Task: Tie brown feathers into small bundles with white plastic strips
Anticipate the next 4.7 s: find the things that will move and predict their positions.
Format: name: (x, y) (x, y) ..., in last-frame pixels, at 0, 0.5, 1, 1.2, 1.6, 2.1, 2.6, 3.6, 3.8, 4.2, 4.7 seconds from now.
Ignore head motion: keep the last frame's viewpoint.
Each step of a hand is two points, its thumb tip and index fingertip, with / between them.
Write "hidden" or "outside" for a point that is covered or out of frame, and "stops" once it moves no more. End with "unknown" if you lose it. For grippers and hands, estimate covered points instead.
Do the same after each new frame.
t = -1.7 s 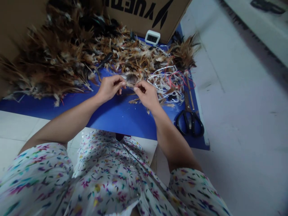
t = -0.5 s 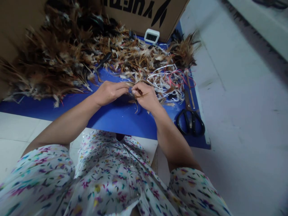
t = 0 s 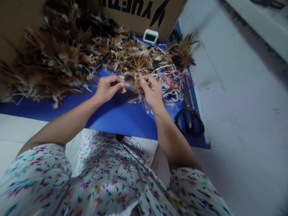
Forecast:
small bunch of brown feathers: (130, 79) (128, 81) (130, 81) (131, 81) (130, 81) (134, 80) (137, 82) (118, 62) (120, 66) (122, 67) (127, 72)
left hand: (128, 82)/(123, 87) (133, 86)/(127, 90) (134, 88)/(127, 92) (135, 90)/(127, 94) (134, 89)/(128, 94) (134, 89)/(128, 92) (134, 93)/(130, 95) (121, 71)/(117, 78) (123, 74)/(118, 80) (124, 77)/(119, 81) (127, 81)/(122, 85)
right hand: (139, 79)/(137, 81) (128, 87)/(129, 86) (132, 84)/(133, 84) (131, 85)/(132, 85) (130, 86)/(132, 88) (128, 87)/(131, 89) (129, 86)/(135, 93) (133, 93)/(131, 95) (134, 92)/(132, 94) (135, 90)/(134, 91) (135, 88)/(135, 90)

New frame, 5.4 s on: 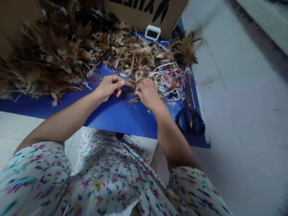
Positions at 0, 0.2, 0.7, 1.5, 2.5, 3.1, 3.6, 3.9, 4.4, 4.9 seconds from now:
small bunch of brown feathers: (130, 72) (130, 72) (133, 79) (131, 75) (135, 79) (135, 80) (135, 83) (131, 73) (123, 64) (128, 70)
left hand: (129, 80)/(123, 85) (130, 81)/(123, 85) (131, 86)/(124, 89) (132, 82)/(126, 86) (135, 86)/(128, 90) (136, 87)/(128, 91) (136, 88)/(128, 92) (131, 82)/(125, 86) (126, 76)/(121, 80) (129, 81)/(123, 83)
right hand: (136, 90)/(136, 92) (138, 93)/(136, 94) (138, 85)/(138, 86) (128, 86)/(130, 89) (134, 83)/(135, 83) (133, 83)/(133, 85) (131, 84)/(132, 86) (144, 76)/(143, 77) (135, 90)/(136, 91) (135, 85)/(136, 88)

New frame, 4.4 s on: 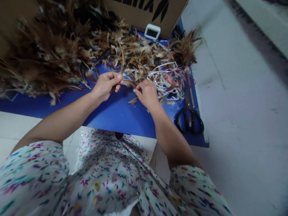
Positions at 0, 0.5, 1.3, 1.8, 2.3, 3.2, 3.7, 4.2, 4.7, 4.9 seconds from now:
small bunch of brown feathers: (123, 64) (128, 70) (131, 76) (134, 78) (135, 77) (135, 79) (136, 79) (136, 79) (128, 69) (123, 64)
left hand: (125, 75)/(121, 80) (128, 80)/(123, 83) (132, 83)/(125, 88) (134, 85)/(127, 89) (134, 86)/(128, 90) (134, 88)/(128, 91) (133, 88)/(128, 91) (134, 89)/(127, 92) (128, 79)/(122, 83) (123, 75)/(120, 79)
right hand: (135, 89)/(135, 91) (134, 84)/(136, 87) (129, 86)/(133, 86) (131, 83)/(133, 86) (132, 83)/(133, 86) (132, 83)/(133, 87) (132, 84)/(133, 87) (131, 84)/(133, 88) (132, 96)/(133, 93) (135, 102)/(134, 101)

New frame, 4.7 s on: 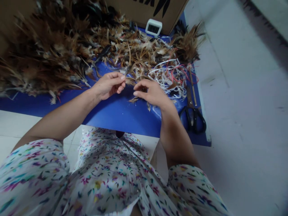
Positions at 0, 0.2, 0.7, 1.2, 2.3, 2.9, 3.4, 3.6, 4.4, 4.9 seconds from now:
small bunch of brown feathers: (129, 66) (124, 61) (129, 66) (132, 76) (133, 79) (139, 75) stops
left hand: (129, 77)/(123, 81) (123, 73)/(120, 77) (129, 77)/(123, 80) (133, 82)/(126, 86) (132, 80)/(126, 83) (135, 84)/(128, 86) (133, 82)/(127, 84) (133, 83)/(127, 85) (136, 86)/(130, 90) (136, 87)/(130, 91)
right hand: (132, 94)/(134, 91) (135, 101)/(135, 99) (135, 85)/(138, 86) (133, 85)/(135, 85) (132, 81)/(133, 80) (133, 78)/(138, 85) (135, 78)/(140, 83) (136, 76)/(140, 81) (134, 79)/(136, 82) (133, 80)/(135, 83)

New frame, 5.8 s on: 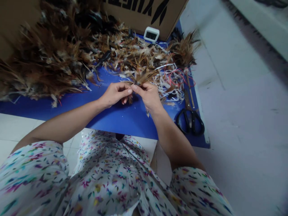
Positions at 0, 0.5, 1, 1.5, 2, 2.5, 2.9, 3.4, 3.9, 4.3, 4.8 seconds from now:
small bunch of brown feathers: (140, 79) (140, 79) (140, 79) (140, 79) (114, 54) (116, 59) (125, 64) (127, 72) (124, 66) (135, 83) (138, 83)
left hand: (136, 92)/(131, 94) (136, 92)/(131, 95) (135, 91)/(131, 94) (135, 91)/(130, 94) (118, 65)/(114, 72) (119, 68)/(115, 75) (125, 76)/(120, 79) (129, 81)/(124, 83) (125, 77)/(122, 81) (133, 83)/(127, 88) (135, 86)/(129, 91)
right hand: (130, 85)/(136, 93) (131, 86)/(134, 91) (131, 85)/(134, 91) (129, 86)/(133, 92) (135, 91)/(132, 90) (134, 92)/(129, 89) (136, 89)/(133, 87) (136, 89)/(134, 88) (134, 85)/(135, 82) (131, 84)/(132, 85) (133, 83)/(132, 85)

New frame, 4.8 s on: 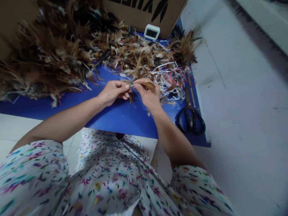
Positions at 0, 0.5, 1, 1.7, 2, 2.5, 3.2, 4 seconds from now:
small bunch of brown feathers: (139, 82) (139, 81) (139, 81) (140, 80) (121, 55) (120, 56) (130, 68) (138, 74)
left hand: (135, 85)/(130, 90) (136, 86)/(130, 92) (135, 87)/(130, 92) (136, 90)/(129, 93) (121, 68)/(118, 76) (120, 70)/(117, 77) (128, 78)/(122, 83) (135, 83)/(128, 89)

